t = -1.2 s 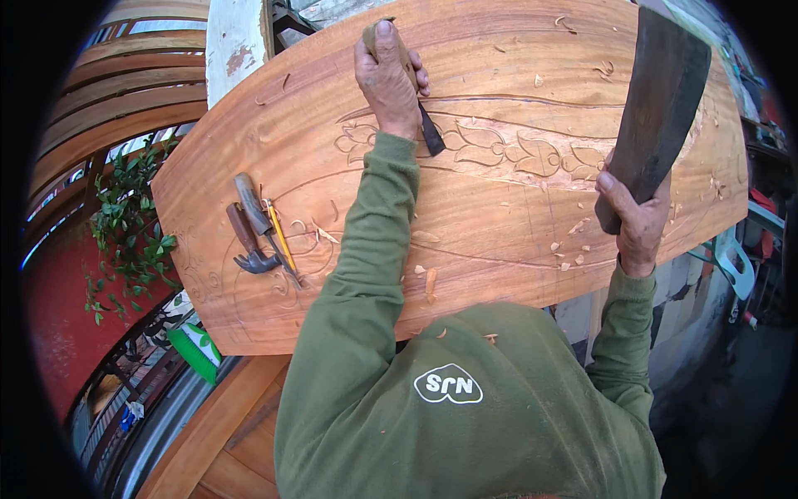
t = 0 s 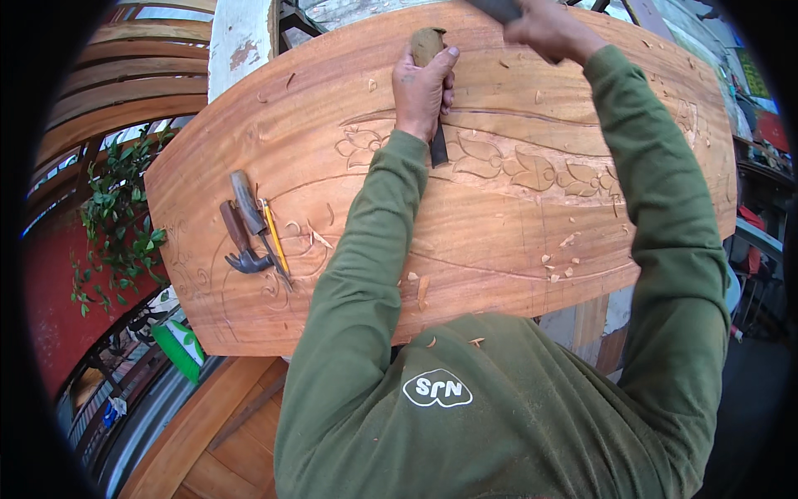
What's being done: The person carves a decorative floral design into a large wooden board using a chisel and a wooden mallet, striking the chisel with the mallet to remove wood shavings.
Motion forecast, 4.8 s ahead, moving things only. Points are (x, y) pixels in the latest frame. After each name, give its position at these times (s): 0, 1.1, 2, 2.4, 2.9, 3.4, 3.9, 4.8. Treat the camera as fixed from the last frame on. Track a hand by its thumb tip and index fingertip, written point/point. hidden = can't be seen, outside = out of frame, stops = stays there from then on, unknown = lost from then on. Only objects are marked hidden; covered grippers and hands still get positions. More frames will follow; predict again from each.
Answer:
wide chisel with worn tan wooden handle: (433, 95) (429, 95) (437, 100) (420, 99) (451, 99) (457, 108) (435, 98) (465, 108)
dark flat wooden mallet: (501, 10) (570, 37) (489, 24) (557, 30) (580, 26) (519, 35) (607, 51) (568, 41)
left hand: (455, 51)/(444, 56) (451, 41)/(449, 48) (467, 60)/(457, 64) (454, 53)/(452, 62) (483, 57)/(471, 61) (496, 76)/(483, 79) (446, 45)/(447, 56) (504, 72)/(493, 80)
right hand: (516, 22)/outside (552, 66)/(564, 4) (534, 63)/(513, 9) (554, 70)/(559, 11) (556, 34)/outside (555, 86)/(540, 23) (578, 75)/(600, 21) (559, 88)/(551, 31)

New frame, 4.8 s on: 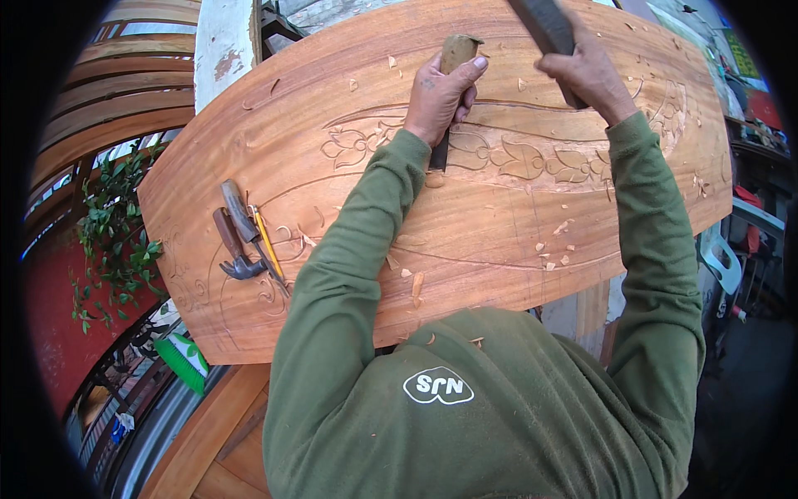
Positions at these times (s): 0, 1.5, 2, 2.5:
wide chisel with worn tan wooden handle: (449, 100) (381, 145) (433, 226) (421, 288)
dark flat wooden mallet: (549, 27) (583, 98) (597, 205) (574, 217)
left hand: (485, 62)/(475, 71) (422, 124)/(410, 107) (439, 240)/(440, 194) (430, 297)/(437, 261)
right hand: (543, 75)/(532, 18) (562, 157)/(598, 98) (585, 252)/(624, 223) (574, 253)/(606, 217)

